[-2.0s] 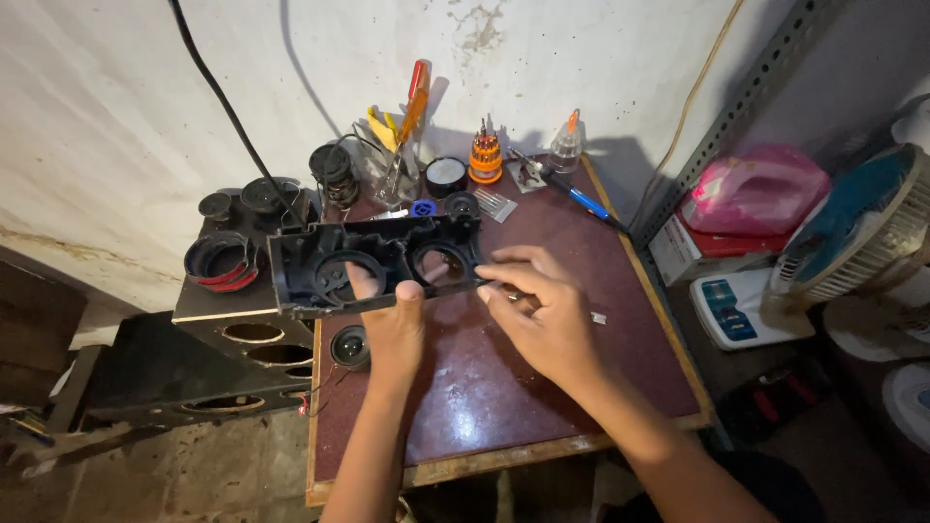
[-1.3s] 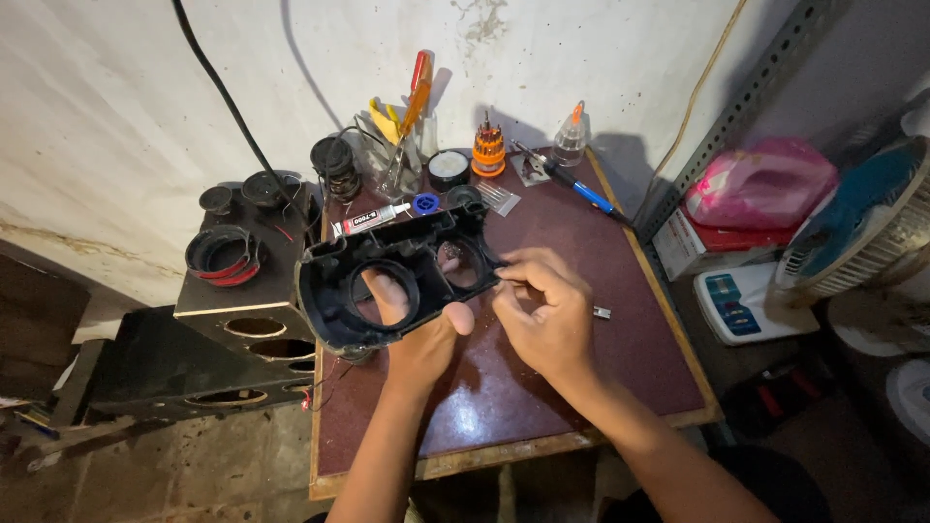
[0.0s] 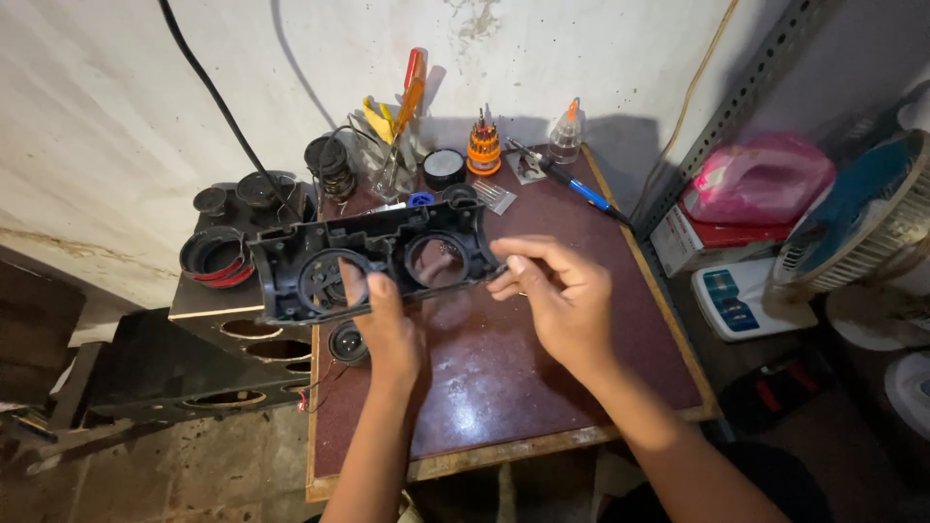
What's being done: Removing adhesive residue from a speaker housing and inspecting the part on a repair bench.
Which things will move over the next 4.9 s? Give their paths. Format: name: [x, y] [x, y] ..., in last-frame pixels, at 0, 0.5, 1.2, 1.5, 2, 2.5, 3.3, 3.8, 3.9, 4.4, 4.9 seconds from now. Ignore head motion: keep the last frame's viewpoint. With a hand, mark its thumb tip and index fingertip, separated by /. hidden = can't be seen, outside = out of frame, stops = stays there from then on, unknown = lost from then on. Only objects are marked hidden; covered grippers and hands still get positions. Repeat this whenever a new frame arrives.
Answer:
black plastic speaker housing with two round holes: [375, 263] [362, 265] [362, 264] [366, 263] [362, 260] [362, 254] [372, 264] [401, 276] [416, 282] [487, 353] [458, 392]
slim silver craft knife: [503, 272] [514, 282] [527, 294] [523, 293] [539, 280] [505, 283] [518, 279] [554, 312] [559, 308] [602, 348] [592, 332]
left hand: [405, 273]/[349, 236] [387, 272]/[346, 240] [418, 272]/[355, 231] [410, 282]/[363, 237] [381, 266]/[352, 241] [355, 246]/[334, 235] [433, 270]/[371, 243] [475, 272]/[389, 220] [486, 299]/[403, 225] [468, 291]/[476, 234] [471, 326]/[481, 281]
right hand: [516, 258]/[499, 247] [497, 274]/[485, 260] [515, 267]/[511, 255] [523, 297]/[521, 284] [524, 261]/[525, 234] [503, 274]/[492, 266] [505, 277]/[494, 272] [513, 247]/[506, 273] [518, 249]/[514, 266] [542, 271]/[547, 269] [539, 278]/[507, 270]

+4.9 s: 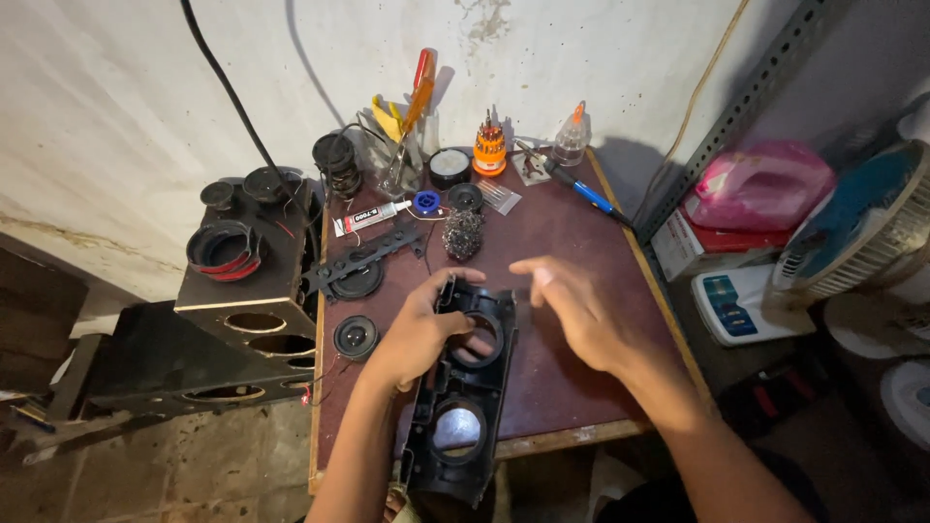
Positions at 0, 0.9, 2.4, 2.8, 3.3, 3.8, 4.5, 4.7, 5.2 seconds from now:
slim silver craft knife: [596, 333] [576, 301] [569, 303] [570, 298] [570, 297] [571, 297] [529, 302] [525, 296] [524, 294]
left hand: [477, 324]/[487, 279] [478, 325]/[482, 280] [483, 329]/[482, 295] stops
right hand: [545, 277]/[513, 269] [524, 300]/[523, 305] [519, 301]/[527, 311] [516, 298]/[524, 307] [515, 293]/[523, 303] [515, 299]/[525, 306] [524, 287]/[528, 301] [526, 285]/[522, 291] [516, 285]/[512, 292]

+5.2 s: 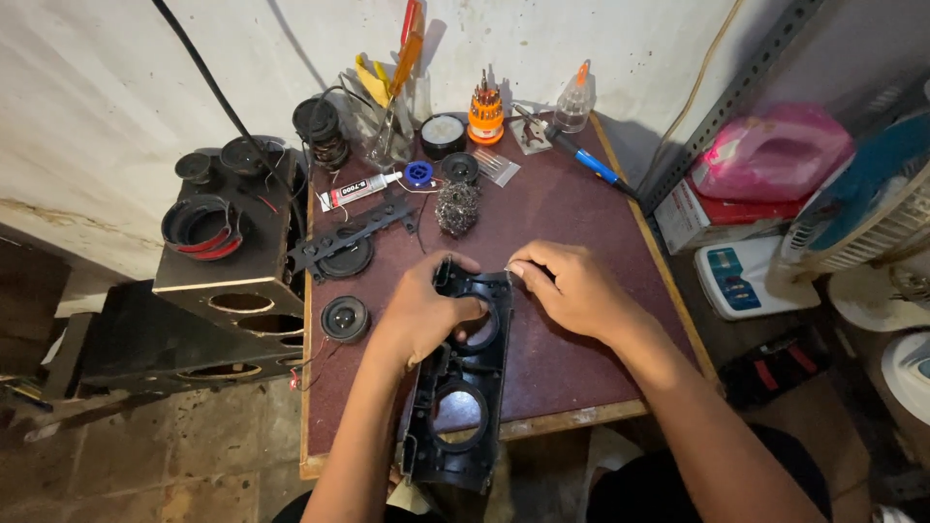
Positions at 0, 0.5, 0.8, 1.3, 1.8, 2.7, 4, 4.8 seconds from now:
right hand: [514, 262]/[510, 269] [519, 265]/[511, 274] [521, 267]/[510, 277] [522, 271]/[509, 281] [521, 271]/[510, 281] [518, 277]/[514, 287] [520, 271]/[511, 281] [518, 269]/[510, 279]

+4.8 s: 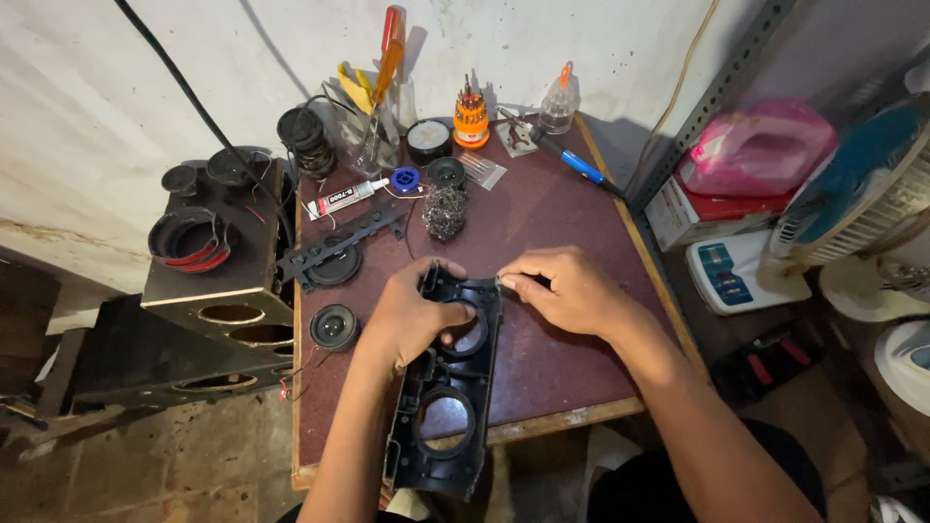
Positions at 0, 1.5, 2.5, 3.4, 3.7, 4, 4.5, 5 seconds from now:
black plastic speaker housing with two round holes: [446, 378] [446, 378] [448, 380] [447, 379] [447, 379] [446, 381] [444, 383] [457, 354]
slim silver craft knife: [523, 282] [559, 286] [558, 282] [559, 281] [561, 284] [557, 283] [521, 282] [532, 263]
left hand: [468, 317]/[465, 280] [469, 315]/[466, 280] [471, 315]/[466, 280] [469, 316]/[466, 281] [471, 315]/[464, 281] [471, 315]/[464, 282] [469, 317]/[464, 281] [458, 289]/[457, 240]
right hand: [504, 271]/[497, 281] [506, 273]/[498, 279] [506, 267]/[498, 276] [506, 268]/[495, 275] [505, 270]/[498, 282] [506, 274]/[502, 287] [508, 275]/[501, 291] [522, 260]/[522, 270]

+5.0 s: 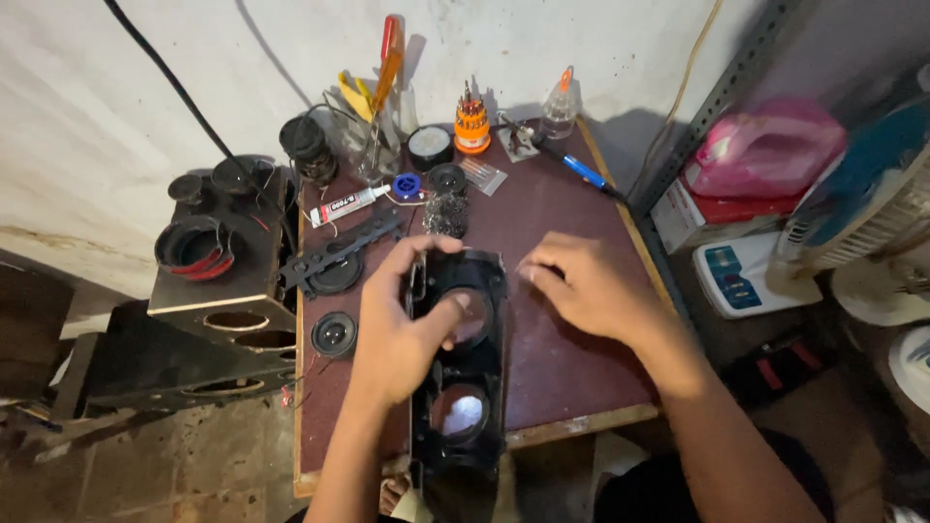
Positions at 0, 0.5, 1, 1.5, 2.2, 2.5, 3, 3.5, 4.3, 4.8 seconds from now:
black plastic speaker housing with two round holes: [459, 363] [472, 367] [495, 342] [492, 322] [487, 317] [482, 296] [483, 288] [490, 291] [510, 316] [519, 323]
slim silver craft knife: [535, 272] [542, 281] [552, 292] [564, 308] [547, 309] hidden hidden hidden [576, 302] [571, 303]
left hand: [460, 298]/[460, 250] [453, 328]/[466, 276] [444, 298]/[423, 219] [490, 299]/[482, 278] [442, 291]/[449, 286] [440, 296]/[437, 294] [438, 300]/[438, 292] [436, 299]/[441, 299] [438, 316]/[441, 332] [461, 271]/[462, 259]
right hand: [525, 269]/[525, 278] [514, 264]/[508, 272] [523, 324]/[500, 242] [519, 347]/[512, 239] [481, 356]/[493, 242] [476, 336]/[488, 238] [479, 328]/[488, 238] [478, 340]/[487, 238] [512, 316]/[513, 225] [504, 328]/[504, 234]

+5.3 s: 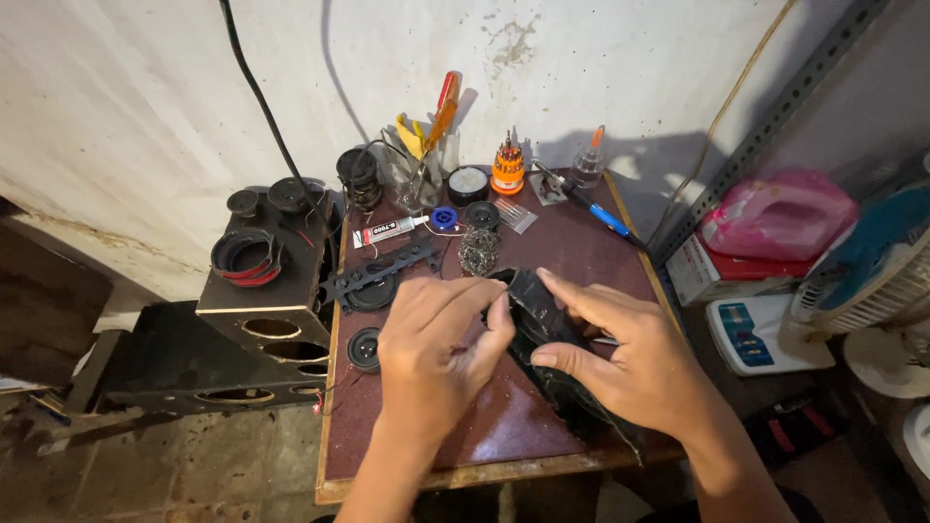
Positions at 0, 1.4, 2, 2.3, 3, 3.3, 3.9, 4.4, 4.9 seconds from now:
black plastic speaker housing with two round holes: [554, 356] [556, 373] [553, 376] [555, 375] [560, 375] [560, 376] [567, 377] [574, 373] [585, 372]
thin yellowish strip of dried adhesive: hidden hidden [510, 317] [511, 315] [504, 307] [502, 304] [493, 311] [493, 311] [477, 310]
left hand: [502, 293]/[502, 297] [490, 316]/[498, 319] [491, 315]/[501, 322] [494, 315]/[499, 322] [487, 301]/[492, 304] [478, 299]/[484, 304] [463, 298]/[470, 301] [437, 291]/[448, 295] [475, 307]/[480, 312]
right hand: [537, 360]/[541, 272] [549, 338]/[519, 294] [557, 336]/[524, 302] [559, 332]/[524, 298] [565, 327]/[525, 302] [567, 327]/[528, 308] [574, 324]/[536, 307] [588, 323]/[551, 309] [602, 321]/[564, 303]

